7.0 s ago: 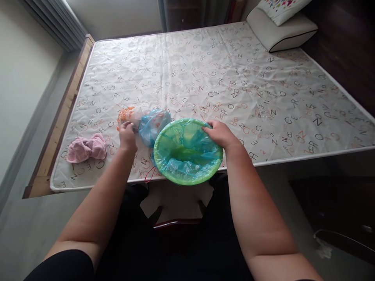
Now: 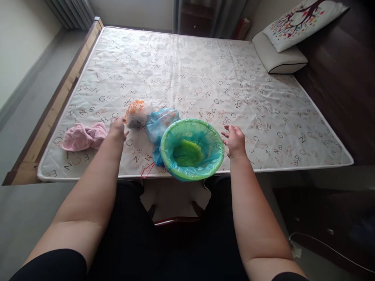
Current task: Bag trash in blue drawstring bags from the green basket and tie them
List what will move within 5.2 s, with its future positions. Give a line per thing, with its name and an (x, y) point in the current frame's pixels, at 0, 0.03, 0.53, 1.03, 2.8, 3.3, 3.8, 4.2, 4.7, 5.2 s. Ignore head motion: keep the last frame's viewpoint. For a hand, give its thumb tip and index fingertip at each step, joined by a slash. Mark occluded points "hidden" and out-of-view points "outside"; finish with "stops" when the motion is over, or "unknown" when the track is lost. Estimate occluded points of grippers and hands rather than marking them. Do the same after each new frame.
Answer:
green plastic basket: (192, 150) (192, 150) (192, 150) (192, 150) (201, 154) (192, 158) (192, 158) (192, 158) (192, 158) (191, 140)
blue drawstring bag: (192, 152) (192, 152) (192, 152) (192, 152) (191, 151) (189, 154) (189, 152) (188, 149) (188, 139) (186, 135)
crumpled orange and white plastic wrapper: (137, 114) (137, 114) (137, 114) (164, 105) hidden (192, 161) (192, 161) (192, 161) (192, 161) (191, 144)
left hand: (128, 118)/(126, 116) (126, 120)/(125, 118) (127, 120)/(128, 118) (151, 128)/(147, 121) (168, 148)/(168, 135) (156, 130)/(153, 125) (170, 156)/(170, 155) (162, 147)/(160, 142) (154, 133)/(150, 125) (155, 131)/(150, 121)

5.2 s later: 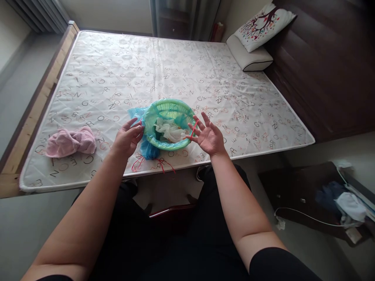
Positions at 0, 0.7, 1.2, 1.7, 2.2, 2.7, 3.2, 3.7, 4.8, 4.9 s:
green plastic basket: (170, 127) (184, 133) (180, 127) (178, 127) (183, 127) (176, 130) (172, 131) (172, 126) stops
blue drawstring bag: (169, 127) (185, 131) (178, 129) (175, 129) (181, 127) (174, 133) (173, 136) (173, 136) (177, 137) (176, 138)
crumpled orange and white plastic wrapper: (171, 130) (175, 131) (177, 131) (175, 131) (176, 125) (175, 131) (171, 131) hidden (179, 139) (179, 139)
left hand: (142, 128)/(137, 120) (162, 136)/(158, 126) (160, 132)/(155, 127) (149, 124)/(147, 116) (146, 119)/(146, 112) (139, 118)/(142, 118) (143, 125)/(133, 113) (147, 131)/(144, 113) (161, 140)/(173, 131) (161, 141)/(173, 134)
right hand: (209, 122)/(203, 113) (192, 127)/(186, 126) (202, 114)/(199, 114) (186, 122)/(186, 122) (170, 137)/(165, 141) (201, 112)/(196, 115) (206, 118)/(208, 118) (198, 120)/(192, 119) (192, 119)/(193, 126) (188, 123)/(189, 127)

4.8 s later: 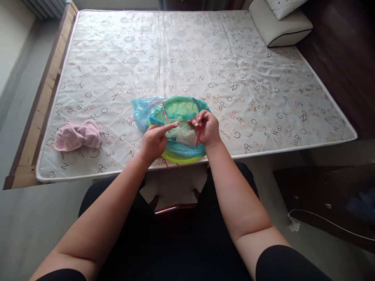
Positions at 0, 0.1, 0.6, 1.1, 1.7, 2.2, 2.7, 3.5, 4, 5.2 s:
blue drawstring bag: (181, 134) (181, 135) (180, 122) (178, 123) (175, 123) (173, 122) (174, 122) (174, 119) (175, 125) (171, 129)
left hand: (164, 136)/(177, 126) (164, 137)/(177, 129) (161, 133)/(168, 127) (136, 117)/(136, 116) (96, 101)/(113, 117) (117, 103)/(125, 107) (94, 96)/(111, 109) (116, 100)/(124, 100) (142, 109)/(131, 97) (139, 109)/(138, 105)
right hand: (201, 112)/(202, 120) (195, 116)/(197, 122) (180, 129)/(175, 131) (235, 101)/(234, 100) (243, 103)/(240, 103) (215, 108)/(213, 116) (228, 110)/(225, 119) (230, 94)/(229, 79) (192, 104)/(193, 86) (183, 109)/(179, 101)

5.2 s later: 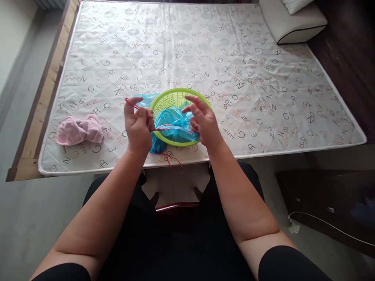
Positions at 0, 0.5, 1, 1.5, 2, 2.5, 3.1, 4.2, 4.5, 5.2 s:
left hand: (144, 104)/(142, 100) (165, 114)/(154, 103) (176, 122)/(172, 124) (175, 120)/(169, 123) (161, 112)/(155, 112) (171, 125)/(172, 123) (174, 115)/(176, 122) (174, 117)/(175, 125) (174, 116)/(174, 127) (173, 116)/(174, 121)
right hand: (189, 105)/(185, 97) (209, 96)/(197, 113) (172, 121)/(177, 130) (171, 125)/(174, 127) (178, 118)/(179, 123) (174, 117)/(175, 124) (169, 121)/(176, 120) (175, 114)/(178, 114) (175, 117)/(175, 113) (177, 115)/(182, 120)

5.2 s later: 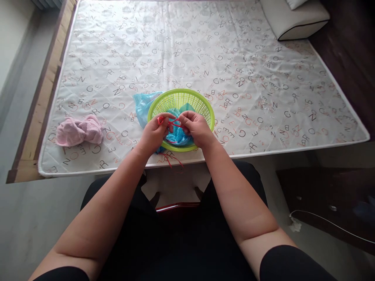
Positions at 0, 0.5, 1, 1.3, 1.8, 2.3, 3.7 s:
blue drawstring bag: (179, 129) (181, 127) (182, 127) (183, 128) (182, 129) (180, 128) (181, 120)
left hand: (173, 116)/(174, 120) (169, 113)/(169, 120) (170, 115)/(171, 121) (169, 115)/(170, 121) (172, 117)/(173, 123) (170, 116)/(173, 121) (140, 97)/(145, 105)
right hand: (177, 115)/(181, 120) (167, 128)/(178, 130) (167, 130)/(179, 128) (168, 130)/(176, 127) (172, 126)/(174, 125) (176, 118)/(175, 115) (196, 106)/(200, 90)

